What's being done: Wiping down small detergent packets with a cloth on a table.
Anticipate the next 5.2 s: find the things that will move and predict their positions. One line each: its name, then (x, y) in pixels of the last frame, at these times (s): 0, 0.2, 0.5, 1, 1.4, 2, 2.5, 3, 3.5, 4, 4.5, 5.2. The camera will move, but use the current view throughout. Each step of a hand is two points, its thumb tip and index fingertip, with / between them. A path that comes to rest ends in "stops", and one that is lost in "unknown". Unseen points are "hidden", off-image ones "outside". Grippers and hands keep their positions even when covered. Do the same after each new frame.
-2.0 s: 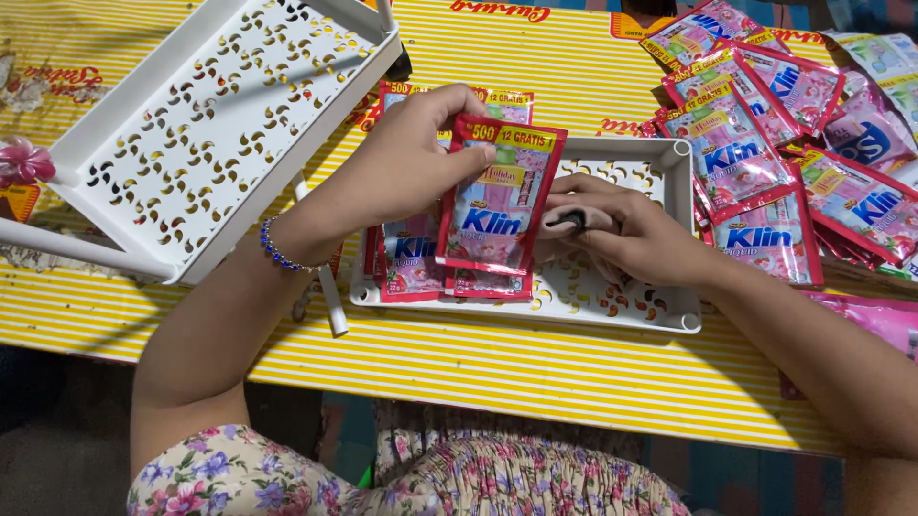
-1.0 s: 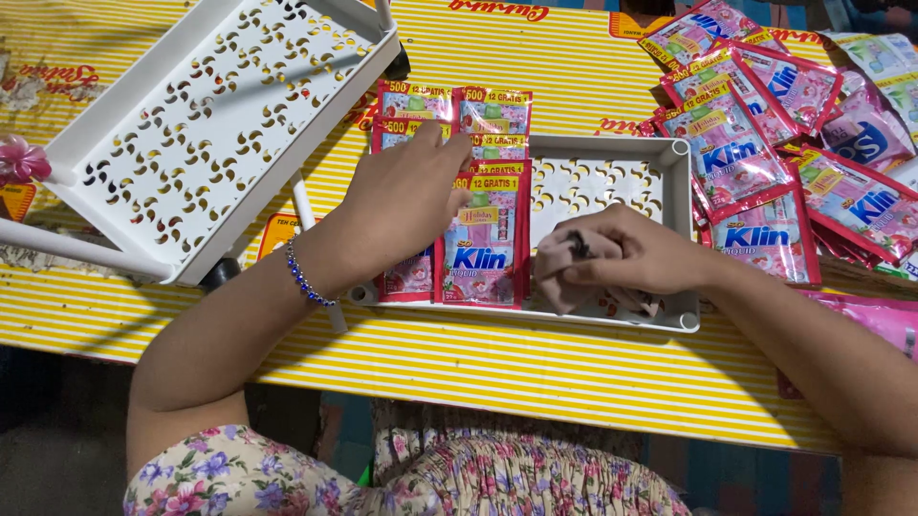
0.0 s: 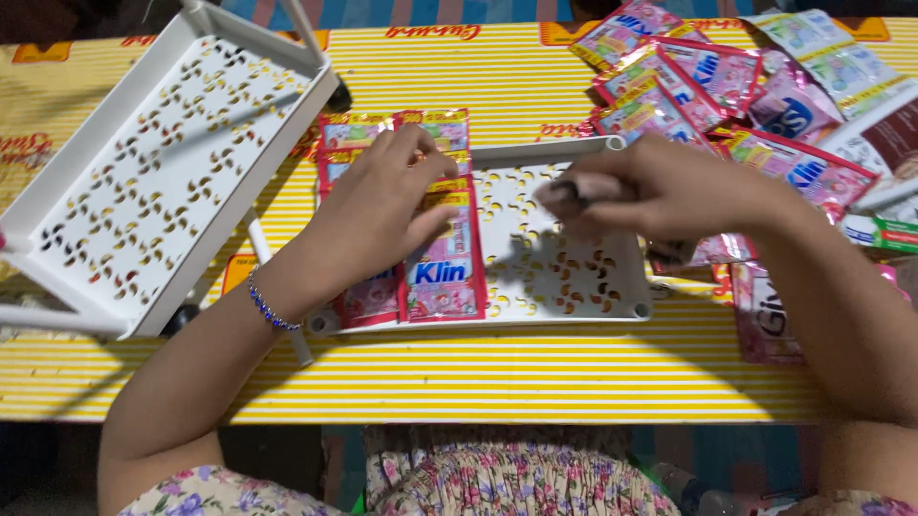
pink Klin detergent packet: (440, 254) (430, 274) stops
pink Klin detergent packet: (653, 119) (653, 119) (653, 119) (667, 122) (677, 99) (502, 238) (481, 197) (478, 185) (481, 169) (517, 166) (509, 252) (525, 191)
beige cloth with black trim: (577, 193) (688, 87) (847, 23) (854, 16) (802, 29) (483, 173) (456, 246) (482, 226) (490, 214) (502, 210) (517, 191) (631, 111)
left hand: (455, 215)/(448, 176) (487, 224)/(489, 185) (635, 210)/(650, 158) (655, 158)/(651, 28) (658, 84)/outside (487, 162)/(498, 145) (445, 168)/(481, 164) (422, 166)/(478, 167) (423, 166)/(479, 179) (430, 182)/(490, 207) (496, 278)/(521, 204) (475, 230)/(488, 181)
right hand: (585, 221)/(558, 196) (683, 118)/(681, 94) (809, 36)/(831, 73) (825, 35)/(846, 50) (773, 59)/(795, 59) (512, 214)/(506, 171) (494, 287)/(448, 275) (490, 284)/(444, 275) (494, 268)/(453, 259) (494, 268)/(447, 259) (528, 203)/(519, 165) (610, 136)/(621, 104)

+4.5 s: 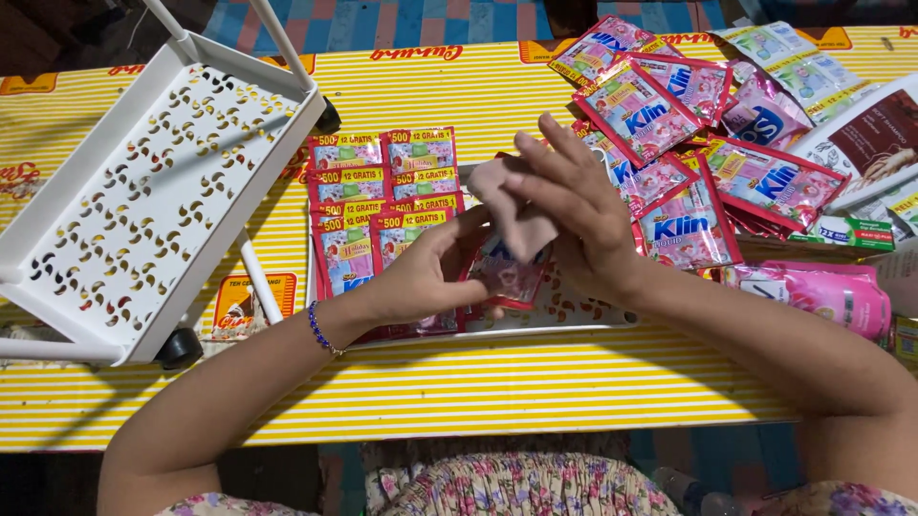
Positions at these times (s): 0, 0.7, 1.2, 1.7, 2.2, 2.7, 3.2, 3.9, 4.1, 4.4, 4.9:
pink Klin detergent packet: (506, 262) (521, 204) (470, 230) (473, 222) (476, 206) (470, 200) (476, 274) (492, 279) (486, 271) (464, 202) (427, 172)
beige cloth with black trim: (514, 204) (620, 125) (505, 244) (604, 125) (487, 238) (500, 236) (487, 199) (475, 214) (476, 196) (460, 259) (493, 226)
left hand: (495, 288)/(517, 216) (474, 242)/(484, 194) (440, 234)/(455, 255) (437, 200)/(462, 211) (412, 195)/(488, 214) (412, 195)/(471, 198) (447, 211)/(477, 218) (424, 208)/(495, 198) (424, 206)/(483, 193) (405, 200)/(452, 201) (367, 182)/(403, 169)
right hand: (524, 215)/(515, 179) (600, 150)/(610, 119) (506, 279)/(491, 256) (589, 144)/(602, 129) (497, 321)/(441, 310) (493, 321)/(436, 323) (490, 283)/(485, 243) (493, 263)/(464, 246) (499, 245)/(466, 220) (496, 298)/(445, 290) (508, 259)/(480, 255)

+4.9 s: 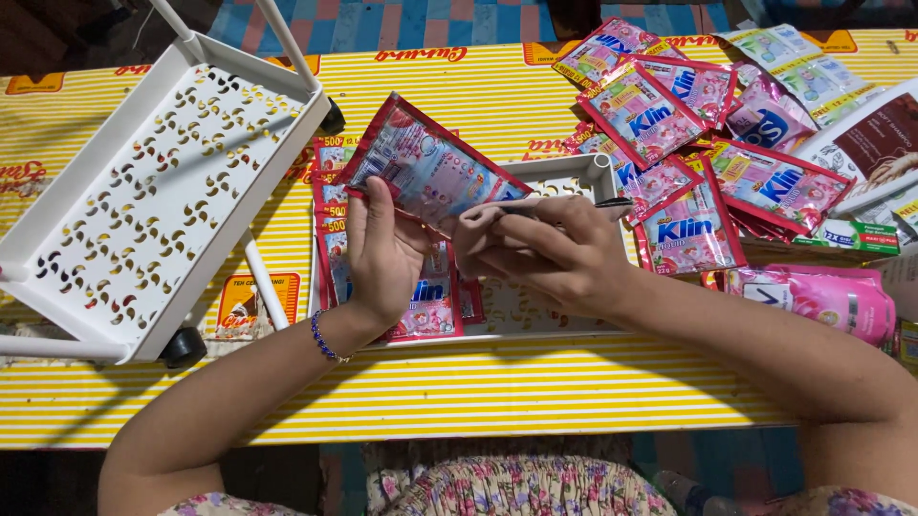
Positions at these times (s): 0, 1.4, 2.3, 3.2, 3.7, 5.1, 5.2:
pink Klin detergent packet: (430, 172) (474, 184) (428, 158) (446, 176) (497, 271) (492, 208) (488, 198)
beige cloth with black trim: (495, 226) (485, 216) (478, 219) (489, 191) (514, 169) (500, 243) (492, 234)
left hand: (369, 181)/(406, 168) (443, 225)/(481, 197) (433, 200)/(425, 167) (449, 222)/(469, 196) (489, 262)/(497, 236) (481, 254)/(526, 230) (444, 221)/(500, 234)
right hand: (510, 260)/(482, 256) (497, 270)/(469, 247) (500, 261)/(467, 244) (501, 261)/(476, 221) (518, 222)/(496, 186) (506, 289)/(466, 255) (510, 281)/(481, 262)

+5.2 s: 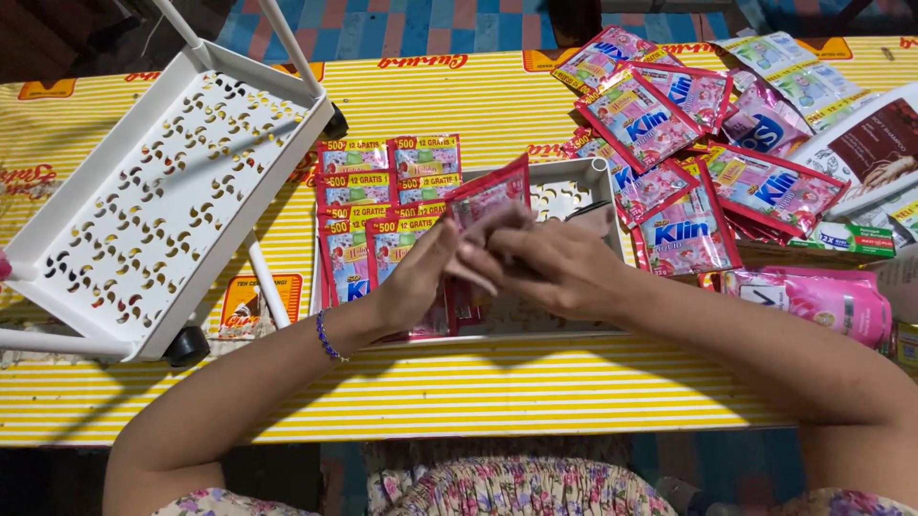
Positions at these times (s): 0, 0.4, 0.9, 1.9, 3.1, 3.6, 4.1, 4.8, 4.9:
pink Klin detergent packet: (491, 201) (457, 185) (460, 211) (452, 185) (473, 254) (468, 268) (472, 237) (492, 211) (483, 254)
beige cloth with black trim: (495, 236) (503, 206) (506, 183) (513, 224) (515, 176) (504, 211) (519, 203) (489, 230) (497, 204)
left hand: (447, 224)/(502, 236) (403, 181)/(470, 180) (433, 191)/(485, 185) (397, 174)/(463, 199) (441, 196)/(496, 192) (445, 217)/(496, 215) (455, 212)/(487, 209) (448, 228)/(489, 253) (466, 243)/(500, 226)
right hand: (512, 283)/(483, 264) (506, 299)/(460, 286) (502, 246)/(469, 232) (503, 283)/(473, 275) (508, 256)/(469, 232) (476, 313)/(444, 261) (501, 226)/(484, 204) (494, 278)/(455, 267) (494, 256)/(470, 224)

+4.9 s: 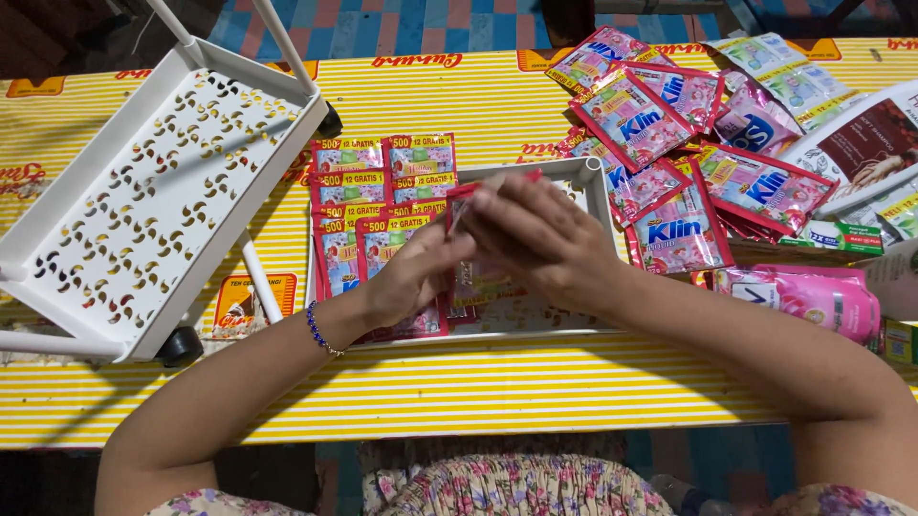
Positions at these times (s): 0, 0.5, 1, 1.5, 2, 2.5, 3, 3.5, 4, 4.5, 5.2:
pink Klin detergent packet: (480, 251) (469, 194) (463, 186) (463, 200) (477, 250) (469, 196) (458, 191) (473, 242) (470, 185) (453, 173) (489, 211)
beige cloth with black trim: (495, 201) (532, 233) (484, 215) (486, 193) (497, 178) (528, 225) (498, 192) (503, 177) (490, 211) (520, 221) (551, 185)
left hand: (464, 240)/(498, 223) (435, 200)/(484, 212) (429, 187)/(483, 184) (417, 191)/(487, 177) (439, 199)/(493, 193) (423, 198)/(470, 215) (463, 258)/(475, 208) (475, 269)/(495, 227) (435, 206)/(476, 212) (412, 185)/(448, 203) (474, 229)/(447, 155)
right hand: (492, 252)/(468, 220) (489, 291)/(448, 280) (503, 275)/(473, 260) (498, 253)/(459, 231) (502, 242)/(469, 212) (484, 292)/(443, 286) (499, 269)/(461, 249) (509, 249)/(480, 219) (490, 274)/(439, 258) (495, 296)/(441, 285) (528, 207)/(539, 158)

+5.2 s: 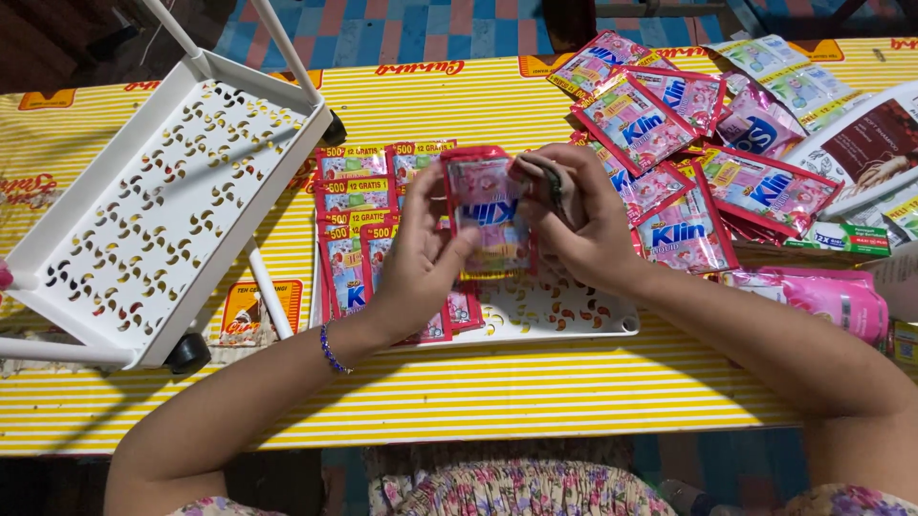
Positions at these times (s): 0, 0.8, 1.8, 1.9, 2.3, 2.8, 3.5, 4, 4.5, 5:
pink Klin detergent packet: (488, 212) (472, 240) (432, 196) (397, 178) (393, 198) (520, 131) (496, 134) (493, 161) (527, 72) (566, 103)
beige cloth with black trim: (548, 186) (483, 218) (514, 157) (517, 161) (524, 283) (560, 298) (576, 299) (575, 294) (593, 259) (592, 173)
left hand: (473, 231)/(445, 158) (437, 206)/(477, 183) (423, 190)/(447, 160) (391, 165)/(384, 94) (363, 133)/(374, 130) (501, 92)/(506, 74) (489, 95)/(496, 86) (482, 129)/(487, 105) (494, 50)/(501, 30) (509, 167)/(503, 144)
right hand: (526, 208)/(535, 159) (495, 273)/(473, 253) (518, 213)/(501, 168) (543, 193)/(506, 160) (492, 304)/(486, 298) (546, 317)/(515, 273) (554, 317)/(523, 269) (545, 318)/(518, 265) (542, 222)/(548, 165) (604, 102)/(585, 101)

